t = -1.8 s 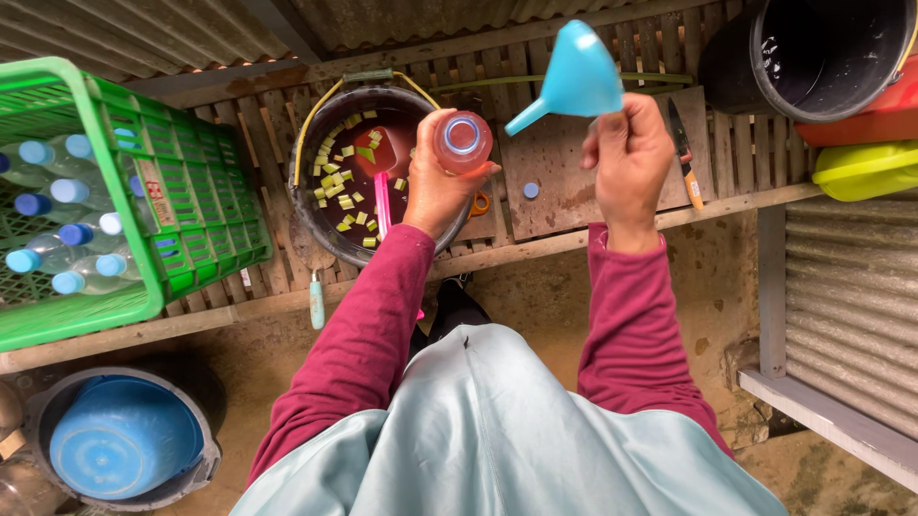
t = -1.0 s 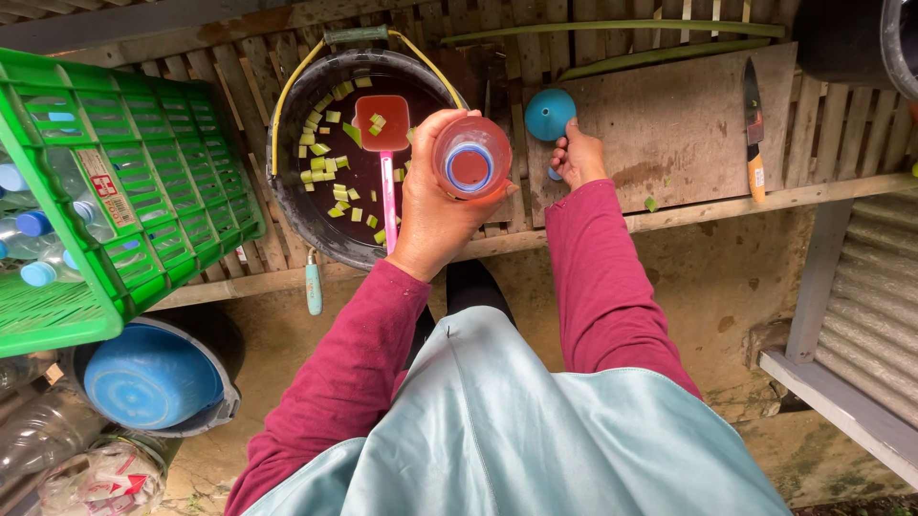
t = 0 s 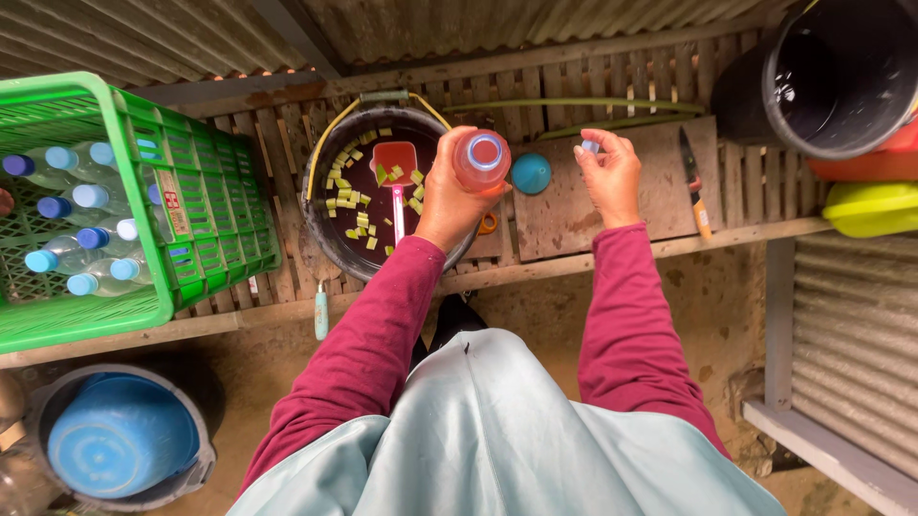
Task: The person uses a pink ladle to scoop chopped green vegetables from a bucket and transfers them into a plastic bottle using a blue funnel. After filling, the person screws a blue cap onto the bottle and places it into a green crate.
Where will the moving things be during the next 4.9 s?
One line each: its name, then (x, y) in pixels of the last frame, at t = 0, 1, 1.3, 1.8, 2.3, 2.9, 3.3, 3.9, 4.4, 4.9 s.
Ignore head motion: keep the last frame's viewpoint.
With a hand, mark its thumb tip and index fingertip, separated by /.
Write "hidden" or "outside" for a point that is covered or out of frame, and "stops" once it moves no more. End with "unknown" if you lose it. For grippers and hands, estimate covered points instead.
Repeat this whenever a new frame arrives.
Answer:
plastic bottle of reddish liquid: (480, 159) (502, 161) (502, 162) (506, 165) (504, 166) (410, 168) (168, 129) outside outside (33, 227)
light blue bottle cap: (590, 146) (493, 184) (493, 177) (501, 182) (495, 190) (377, 179) outside outside outside outside
left hand: (508, 187)/(475, 131) (519, 202)/(495, 144) (521, 201)/(492, 144) (518, 208)/(498, 151) (521, 202)/(492, 148) (376, 205)/(265, 115) (150, 223)/outside outside outside outside
right hand: (577, 151)/(584, 135) (517, 196)/(495, 189) (483, 183)/(512, 165) (502, 209)/(503, 169) (478, 215)/(480, 166) (354, 203)/(350, 167) outside outside outside outside

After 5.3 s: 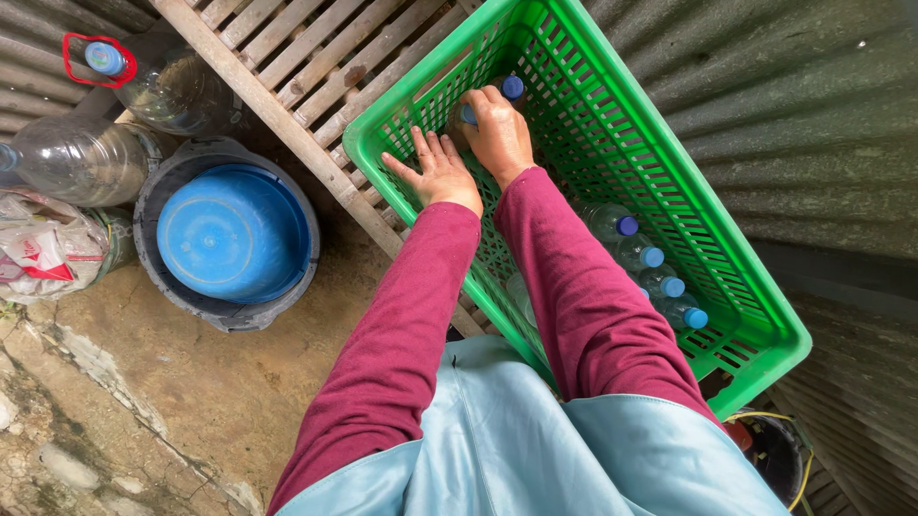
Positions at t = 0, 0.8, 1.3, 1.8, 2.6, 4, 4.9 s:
plastic bottle of reddish liquid: (459, 123) (477, 100) (477, 100) (477, 100) (477, 100) hidden hidden
light blue bottle cap: (469, 113) (485, 86) (485, 86) (485, 86) (485, 86) hidden hidden
empty clear plastic bottle: (608, 224) (608, 224) (624, 222) (639, 220) outside outside outside
dark blue bottle cap: (627, 225) (627, 225) hidden hidden outside outside outside
left hand: (447, 209)/(441, 135) (467, 179)/(471, 102) (586, 233)/(618, 135) (599, 257)/(642, 174) outside outside outside
right hand: (465, 126)/(465, 99) (496, 127)/(511, 81) (633, 191)/(651, 168) (640, 218)/(653, 198) outside outside outside

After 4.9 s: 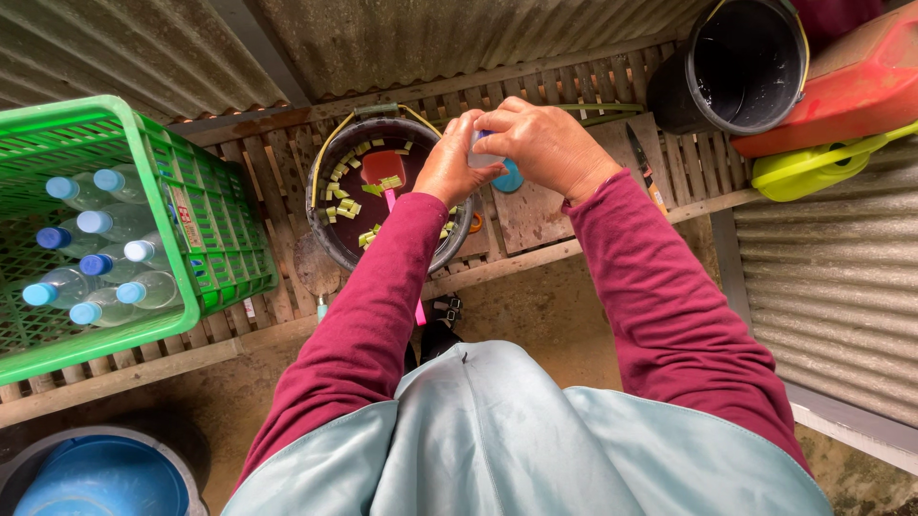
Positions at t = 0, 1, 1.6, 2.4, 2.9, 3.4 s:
blue plastic funnel: (508, 178) (508, 178) (535, 166) (581, 147) (601, 140) (538, 143)
empty clear plastic bottle: (480, 152) (487, 145) (497, 138) (502, 147) (507, 153) (506, 166)
dark blue bottle cap: (483, 138) (536, 173) (529, 189) (520, 212) stops
left hand: (505, 173)/(487, 115) (498, 174)/(490, 115) (507, 169)/(495, 108) (510, 181)/(503, 121) (513, 186)/(507, 127) (517, 188)/(509, 121)
right hand: (500, 153)/(480, 150) (533, 177)/(532, 164) (507, 179)/(515, 161) (621, 112)/(594, 105) (607, 121)/(577, 125) (566, 117)/(537, 128)

